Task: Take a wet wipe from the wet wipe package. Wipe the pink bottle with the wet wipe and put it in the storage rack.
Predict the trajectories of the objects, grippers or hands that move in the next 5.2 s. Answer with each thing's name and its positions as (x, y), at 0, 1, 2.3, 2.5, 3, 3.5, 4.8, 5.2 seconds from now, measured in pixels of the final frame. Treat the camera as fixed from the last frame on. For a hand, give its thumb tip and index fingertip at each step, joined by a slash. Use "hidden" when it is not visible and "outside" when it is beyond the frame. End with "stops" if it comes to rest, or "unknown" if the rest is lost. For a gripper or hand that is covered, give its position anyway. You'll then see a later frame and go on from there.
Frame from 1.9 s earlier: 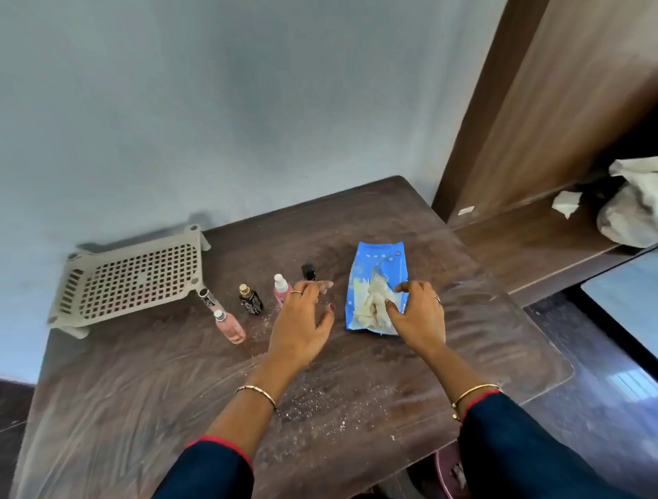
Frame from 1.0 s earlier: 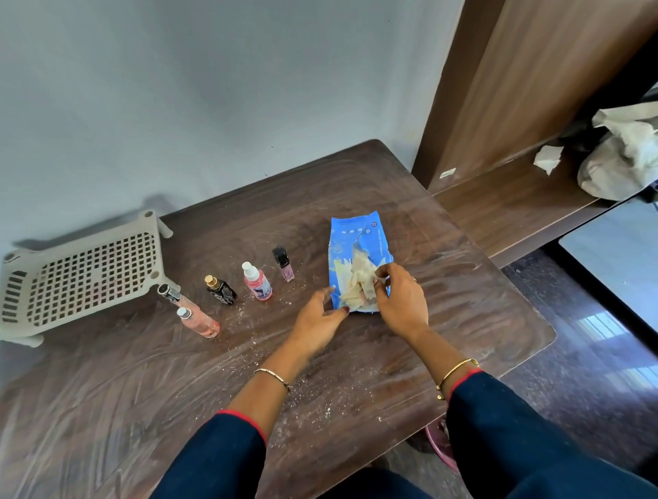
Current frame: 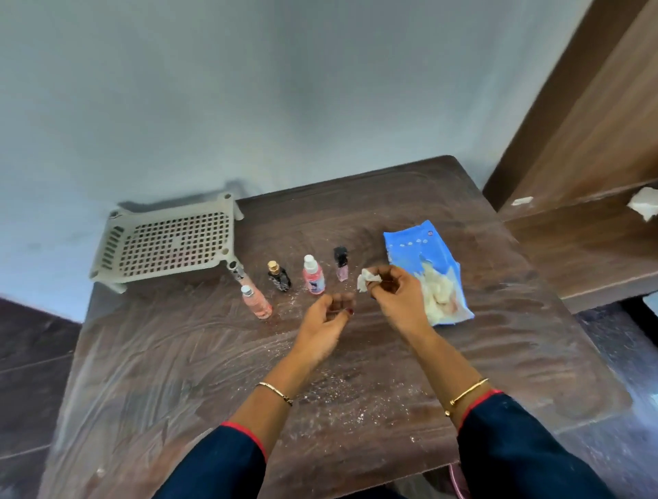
crumpled white wet wipe: (367, 279) (271, 293) (249, 341) (251, 310) (242, 337) (247, 342) (262, 360) (261, 319)
pink bottle with silver spray top: (256, 302) (251, 304) (231, 297) (234, 305) (238, 308) (242, 314) (256, 330) (271, 319)
left hand: (349, 311)/(354, 297) (248, 291)/(249, 278) (195, 274)/(192, 266) (198, 278)/(201, 269) (211, 285)/(214, 275) (216, 289)/(221, 278) (229, 303)/(234, 286) (259, 330)/(272, 313)
right hand: (369, 284)/(367, 273) (277, 293)/(273, 284) (263, 345)/(250, 336) (268, 316)/(254, 306) (257, 347)/(246, 345) (261, 353)/(247, 352) (250, 403)/(260, 356) (260, 369)/(258, 315)

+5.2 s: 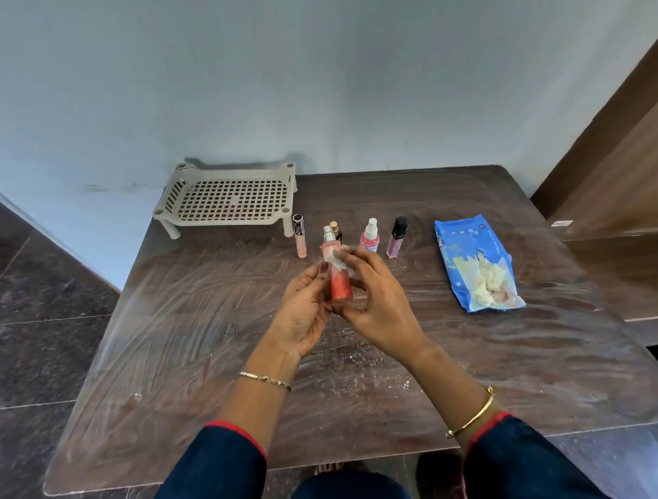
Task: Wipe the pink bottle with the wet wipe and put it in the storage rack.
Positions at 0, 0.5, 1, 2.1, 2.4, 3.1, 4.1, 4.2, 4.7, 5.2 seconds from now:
crumpled white wet wipe: (337, 257) (328, 294) (335, 307) (358, 300) (339, 339) (338, 337) (351, 302) (351, 296) (379, 295) (355, 319)
pink bottle with silver spray top: (336, 268) (329, 284) (327, 291) (357, 306) (343, 298) (341, 306) (351, 329) (350, 333) (359, 334) (355, 334)
left hand: (328, 271)/(341, 259) (321, 281)/(338, 282) (325, 285)/(339, 272) (353, 309)/(369, 295) (334, 293)/(362, 290) (343, 309)/(354, 289) (352, 315)/(367, 314) (356, 322)/(366, 318) (360, 333)/(370, 324) (354, 320)/(370, 314)
right hand: (328, 306)/(335, 252) (343, 301)/(331, 289) (345, 318)/(338, 309) (372, 312)/(363, 290) (357, 343)/(341, 336) (354, 344)/(342, 332) (364, 314)/(358, 301) (366, 315)/(359, 300) (377, 295)/(377, 289) (370, 326)/(359, 313)

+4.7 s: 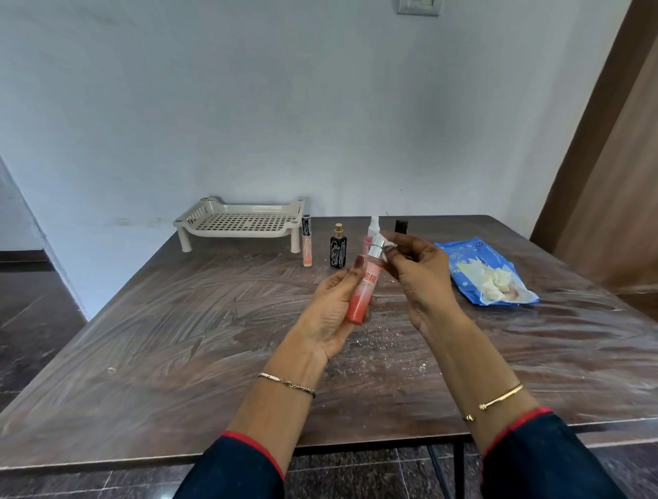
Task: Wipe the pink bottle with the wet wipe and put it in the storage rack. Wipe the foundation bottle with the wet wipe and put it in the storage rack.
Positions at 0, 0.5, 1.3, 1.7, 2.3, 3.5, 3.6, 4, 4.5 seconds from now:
crumpled white wet wipe: (385, 245) (361, 260) (364, 285) (357, 283) (338, 297) (334, 229) (336, 228) (338, 233) (344, 234)
pink bottle with silver spray top: (366, 283) (361, 294) (333, 269) (336, 273) (323, 280) (262, 197) (267, 196) (272, 203) (273, 198)
left hand: (367, 274)/(377, 278) (360, 269)/(377, 272) (324, 250)/(337, 256) (334, 253)/(344, 256) (318, 259)/(326, 268) (266, 192)/(257, 189) (270, 193)/(263, 190) (276, 202)/(266, 197) (303, 182)/(296, 180)
right hand: (382, 247)/(382, 236) (377, 268)/(366, 254) (360, 295)/(367, 283) (360, 295)/(353, 278) (350, 301)/(336, 293) (339, 233)/(341, 222) (341, 233)/(343, 222) (344, 236)/(346, 227) (348, 238)/(351, 228)

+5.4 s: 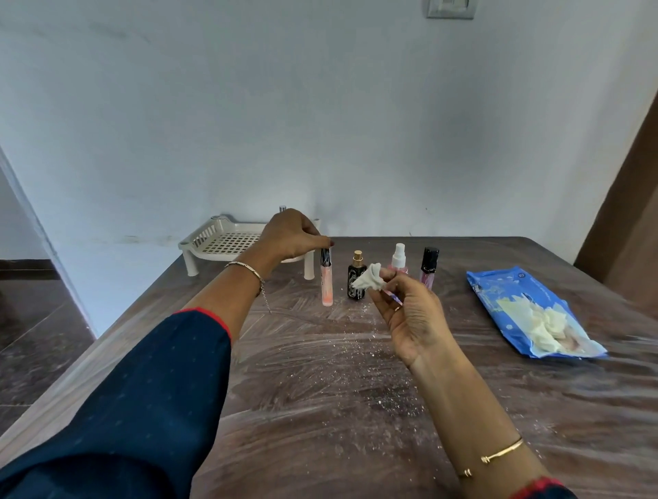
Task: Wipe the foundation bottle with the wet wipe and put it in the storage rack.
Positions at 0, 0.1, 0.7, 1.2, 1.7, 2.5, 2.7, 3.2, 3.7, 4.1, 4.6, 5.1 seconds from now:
crumpled white wet wipe: (369, 278) (372, 280) (400, 330) (382, 341) (365, 378) (368, 333) (366, 345) (368, 408) (388, 335) (369, 381) (372, 405) (367, 351)
slim peach foundation bottle with black cap: (327, 277) (334, 286) (383, 379) (384, 389) (375, 370) (377, 382) (379, 380) (380, 368) (381, 377) (370, 375) (365, 375) (369, 394)
left hand: (333, 240)/(321, 243) (338, 243)/(322, 248) (388, 315)/(366, 321) (390, 323)/(373, 332) (383, 319)/(360, 322) (390, 317)/(369, 323) (401, 319)/(379, 320) (391, 315)/(373, 319) (386, 322)/(365, 321) (372, 330)/(352, 324) (362, 332)/(345, 325) (357, 342)/(366, 342)
right hand: (382, 281)/(380, 272) (389, 273)/(385, 273) (409, 333)/(420, 328) (391, 350)/(390, 338) (376, 383)/(376, 377) (375, 352)/(375, 342) (390, 387)/(379, 363) (378, 406)/(371, 394) (390, 337)/(393, 332) (371, 382)/(372, 383) (381, 407)/(379, 411) (365, 355)/(373, 341)

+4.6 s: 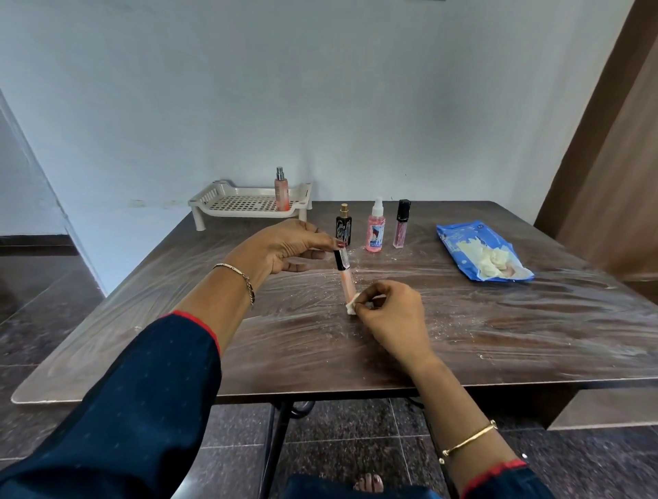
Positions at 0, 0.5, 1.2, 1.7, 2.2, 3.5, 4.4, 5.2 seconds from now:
crumpled white wet wipe: (353, 305) (348, 261) (348, 304) (346, 289) (348, 310) (366, 234) (364, 246) (402, 245)
slim peach foundation bottle with black cap: (347, 279) (350, 287) (343, 281) (341, 280) (349, 280) (366, 243) (362, 253) (363, 261)
left hand: (345, 250)/(333, 246) (341, 256)/(347, 251) (327, 260)/(338, 251) (325, 258)/(336, 249) (343, 300)/(347, 280) (365, 258)/(376, 255) (357, 257)/(368, 257) (369, 266)/(368, 250)
right hand: (359, 306)/(357, 307) (347, 265)/(352, 252) (344, 304)/(355, 300) (337, 291)/(349, 283) (342, 314)/(357, 305) (365, 237)/(378, 231) (361, 247)/(374, 239) (403, 251)/(414, 243)

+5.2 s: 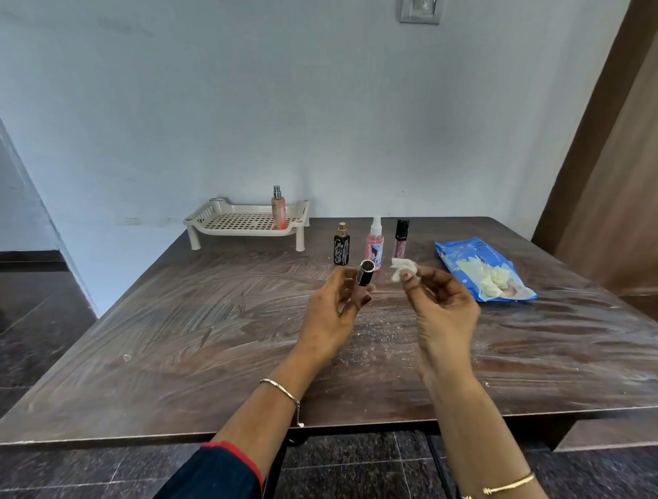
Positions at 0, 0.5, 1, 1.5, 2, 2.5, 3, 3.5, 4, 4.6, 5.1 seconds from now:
crumpled white wet wipe: (402, 269) (368, 275) (373, 277) (370, 261) (375, 268) (367, 280) (362, 277) (361, 298) (364, 312) (356, 266) (353, 279)
slim peach foundation bottle with black cap: (362, 285) (360, 289) (360, 289) (363, 287) (369, 296) (366, 291) (362, 286) (358, 289) (354, 285) (360, 289) (355, 284)
left hand: (369, 290)/(368, 274) (361, 300)/(365, 281) (364, 299)/(366, 280) (370, 305)/(372, 287) (384, 311)/(382, 291) (375, 306)/(370, 280) (367, 289)/(369, 276) (358, 287)/(366, 286) (351, 285)/(363, 276) (370, 307)/(375, 282) (364, 301)/(369, 286)
right hand: (404, 275)/(415, 266) (372, 288)/(369, 263) (384, 293)/(376, 287) (375, 266)/(371, 253) (385, 276)/(377, 265) (374, 310)/(370, 292) (370, 284)/(362, 274) (370, 307)/(360, 294) (372, 318)/(360, 304) (359, 275)/(355, 261) (362, 289)/(353, 274)

